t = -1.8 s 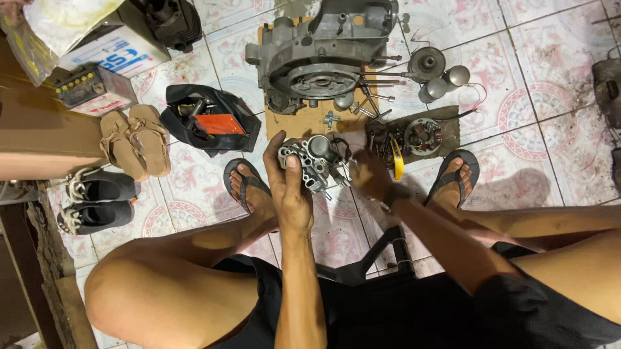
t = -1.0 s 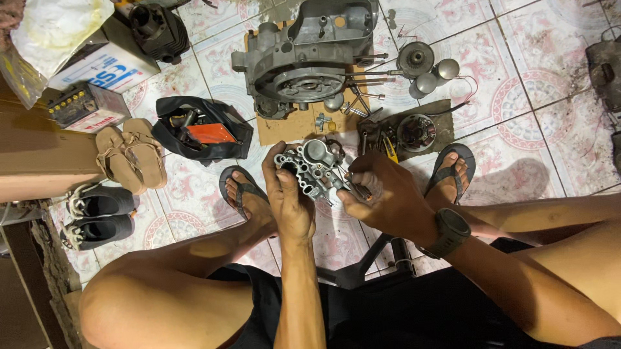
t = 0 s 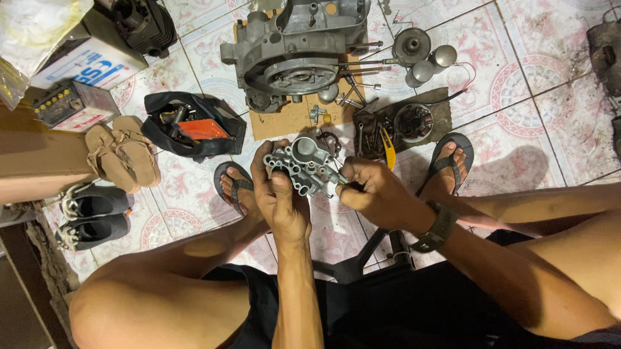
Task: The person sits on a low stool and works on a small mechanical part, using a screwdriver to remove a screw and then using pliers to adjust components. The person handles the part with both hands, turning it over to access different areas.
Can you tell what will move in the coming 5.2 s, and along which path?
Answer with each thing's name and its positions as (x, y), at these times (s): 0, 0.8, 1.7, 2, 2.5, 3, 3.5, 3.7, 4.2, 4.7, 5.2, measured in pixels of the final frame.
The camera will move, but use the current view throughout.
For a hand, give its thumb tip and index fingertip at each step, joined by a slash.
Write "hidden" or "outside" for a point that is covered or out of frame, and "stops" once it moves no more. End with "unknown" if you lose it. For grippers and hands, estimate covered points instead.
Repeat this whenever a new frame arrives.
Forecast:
small grey metal carburetor body: (304, 166) (303, 159) (313, 167) (316, 168) (299, 165) (309, 163) (311, 163) (311, 164) (311, 164) (320, 163) (320, 170)
left hand: (271, 174)/(263, 147) (279, 173)/(269, 150) (289, 173)/(278, 142) (295, 175)/(284, 141) (271, 175)/(261, 143) (288, 176)/(275, 141) (288, 176)/(276, 143) (289, 176)/(277, 143) (290, 178)/(276, 141) (325, 177)/(296, 141) (303, 171)/(294, 141)
right hand: (339, 192)/(343, 192) (336, 168)/(336, 173) (342, 197)/(357, 199) (343, 202)/(356, 202) (350, 179)/(347, 171) (342, 177)/(343, 147) (345, 177)/(345, 149) (343, 178)/(346, 152) (344, 180)/(344, 151) (349, 177)/(332, 157) (343, 194)/(353, 138)

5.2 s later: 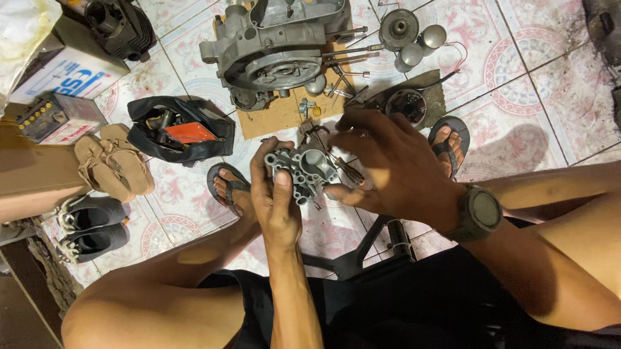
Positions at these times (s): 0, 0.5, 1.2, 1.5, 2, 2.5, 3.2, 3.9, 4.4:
small grey metal carburetor body: (302, 172) (310, 167) (310, 171) (312, 173) (313, 192) (311, 197) (314, 200) (313, 197) (309, 195)
left hand: (283, 176)/(273, 143) (307, 174)/(287, 140) (301, 182)/(283, 143) (309, 176)/(289, 142) (301, 171)/(302, 148) (299, 181)/(302, 146) (308, 183)/(308, 150) (307, 179)/(303, 147) (300, 181)/(296, 147)
right hand: (327, 195)/(332, 137) (339, 191)/(333, 165) (339, 202)/(331, 162) (358, 187)/(332, 168) (336, 199)/(340, 201) (335, 222)/(337, 176) (332, 231)/(333, 214) (337, 220)/(338, 194) (336, 217)/(326, 206)

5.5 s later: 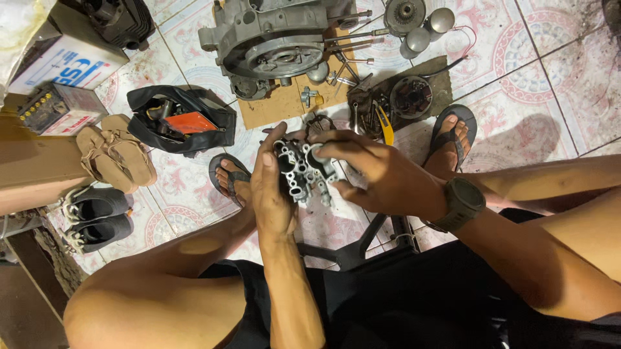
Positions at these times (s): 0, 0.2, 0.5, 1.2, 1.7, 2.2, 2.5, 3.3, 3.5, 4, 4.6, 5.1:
small grey metal carburetor body: (305, 171) (303, 161) (294, 159) (290, 153) (291, 153) (293, 151) (293, 153) (292, 154) (293, 155) (287, 157) (297, 157) (298, 158)
left hand: (268, 156)/(283, 127) (262, 149)/(282, 137) (251, 158)/(271, 133) (244, 150)/(274, 132) (242, 142)/(273, 132) (248, 146)/(278, 139) (249, 146)/(281, 140) (253, 147)/(281, 138) (256, 150)/(282, 141) (246, 138)/(274, 135) (258, 140)/(286, 134) (260, 144)/(286, 139)
right hand: (335, 186)/(316, 154) (330, 169)/(331, 127) (332, 168)/(331, 196) (316, 196)/(322, 190) (318, 200)/(325, 201) (312, 204)/(319, 194) (320, 198)/(328, 199) (319, 200)/(321, 198) (322, 208)/(320, 201) (323, 215)/(324, 213) (325, 208)/(321, 203) (324, 211)/(315, 201)

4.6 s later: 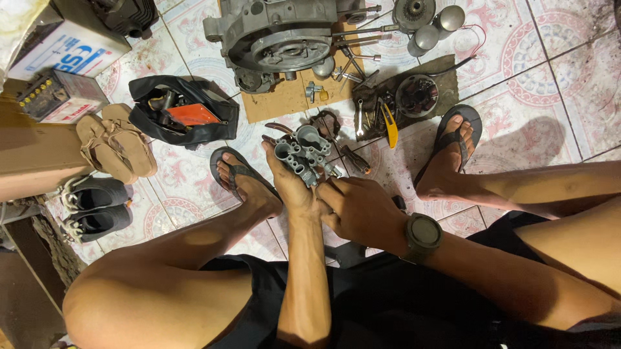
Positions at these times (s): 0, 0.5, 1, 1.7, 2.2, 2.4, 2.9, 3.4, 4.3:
small grey metal carburetor body: (304, 154) (305, 156) (303, 157) (302, 157) (310, 159) stops
left hand: (265, 136)/(293, 131) (268, 140)/(294, 136) (265, 138)/(289, 133) (267, 138)/(290, 132) (275, 137)/(296, 136) (271, 141)/(294, 140) (267, 148)/(290, 145) (274, 142)/(299, 136) (274, 143)/(297, 136)
right hand: (330, 207)/(326, 202) (329, 211)/(320, 200) (329, 212)/(326, 206) (330, 214)/(321, 203) (333, 214)/(329, 208) (330, 221)/(332, 216) (329, 224)/(335, 222) (333, 220)/(330, 213) (332, 219)/(329, 209)

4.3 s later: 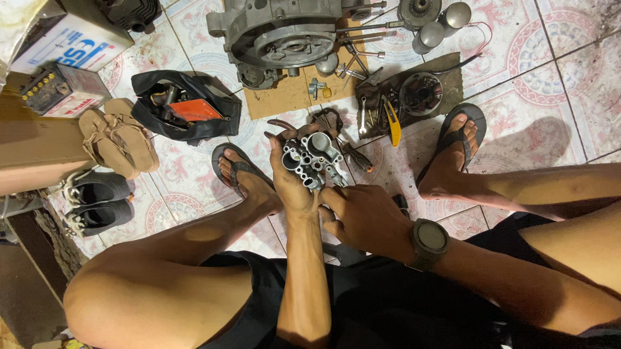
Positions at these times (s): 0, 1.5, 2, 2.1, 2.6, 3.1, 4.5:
right hand: (333, 217)/(330, 206) (330, 217)/(330, 207) (327, 215)/(332, 206) (323, 212)/(327, 202) (348, 168)/(345, 155) (342, 174)/(333, 143) (328, 185)/(340, 163)

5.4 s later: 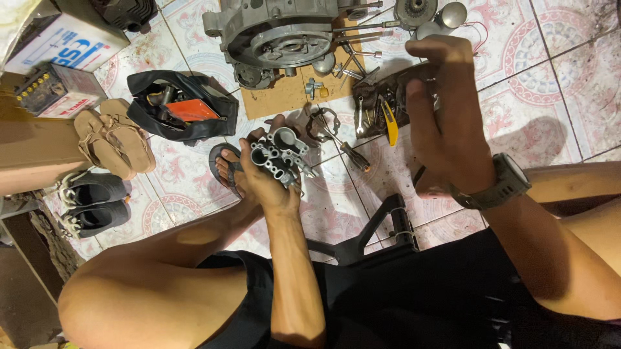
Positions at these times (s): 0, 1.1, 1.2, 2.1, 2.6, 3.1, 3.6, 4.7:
small grey metal carburetor body: (279, 156) (293, 158) (295, 159) (308, 165) (317, 168) (317, 173) (320, 177) (313, 174)
left hand: (242, 143)/(260, 135) (260, 141)/(281, 130) (262, 141)/(286, 129) (276, 143)/(299, 134) (292, 139)/(306, 140) (294, 141)/(314, 140) (299, 143)/(319, 146) (280, 138)/(314, 145)
right hand: (418, 81)/(411, 50) (387, 98)/(379, 89) (384, 104)/(377, 94) (365, 138)/(354, 124) (348, 183)/(346, 170) (346, 190)/(339, 179) (351, 195)/(344, 183) (345, 189)/(327, 162)

